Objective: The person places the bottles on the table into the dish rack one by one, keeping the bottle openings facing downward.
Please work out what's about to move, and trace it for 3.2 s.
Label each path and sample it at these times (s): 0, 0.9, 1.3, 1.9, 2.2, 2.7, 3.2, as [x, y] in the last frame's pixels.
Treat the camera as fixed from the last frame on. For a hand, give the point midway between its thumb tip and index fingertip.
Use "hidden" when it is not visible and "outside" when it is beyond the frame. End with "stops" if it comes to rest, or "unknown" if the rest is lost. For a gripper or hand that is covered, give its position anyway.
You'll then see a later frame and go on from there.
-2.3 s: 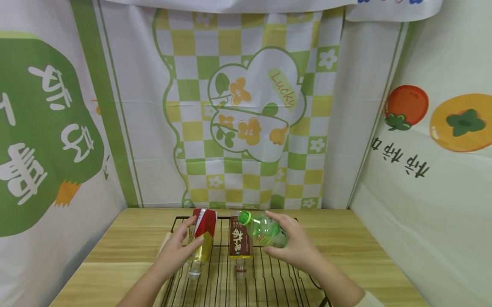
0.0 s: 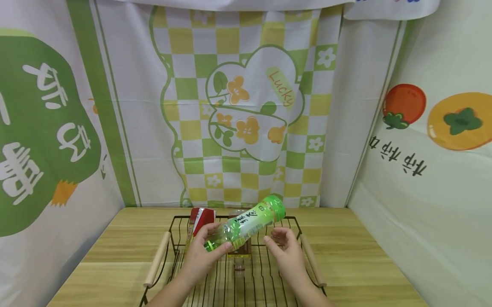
green plastic tea bottle: [248, 223] [252, 223] [252, 226] [267, 221] [273, 223] [275, 232] [275, 232]
left hand: [230, 232] [240, 239] [243, 242] [210, 230] [178, 225] [170, 239] [170, 239]
right hand: [271, 232] [262, 229] [261, 229] [276, 223] [281, 223] [282, 231] [282, 232]

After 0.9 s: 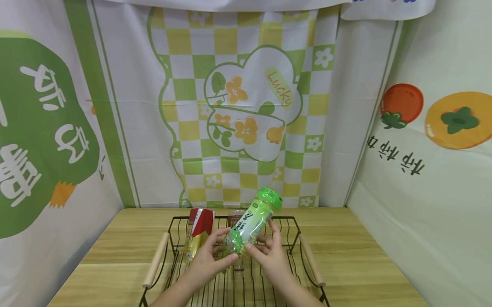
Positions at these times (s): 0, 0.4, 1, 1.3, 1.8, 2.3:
green plastic tea bottle: [251, 223] [250, 226] [266, 221] [272, 223] [274, 232] [274, 232]
left hand: [239, 239] [241, 242] [209, 230] [177, 226] [169, 240] [169, 240]
right hand: [261, 229] [260, 229] [275, 223] [280, 223] [281, 231] [280, 232]

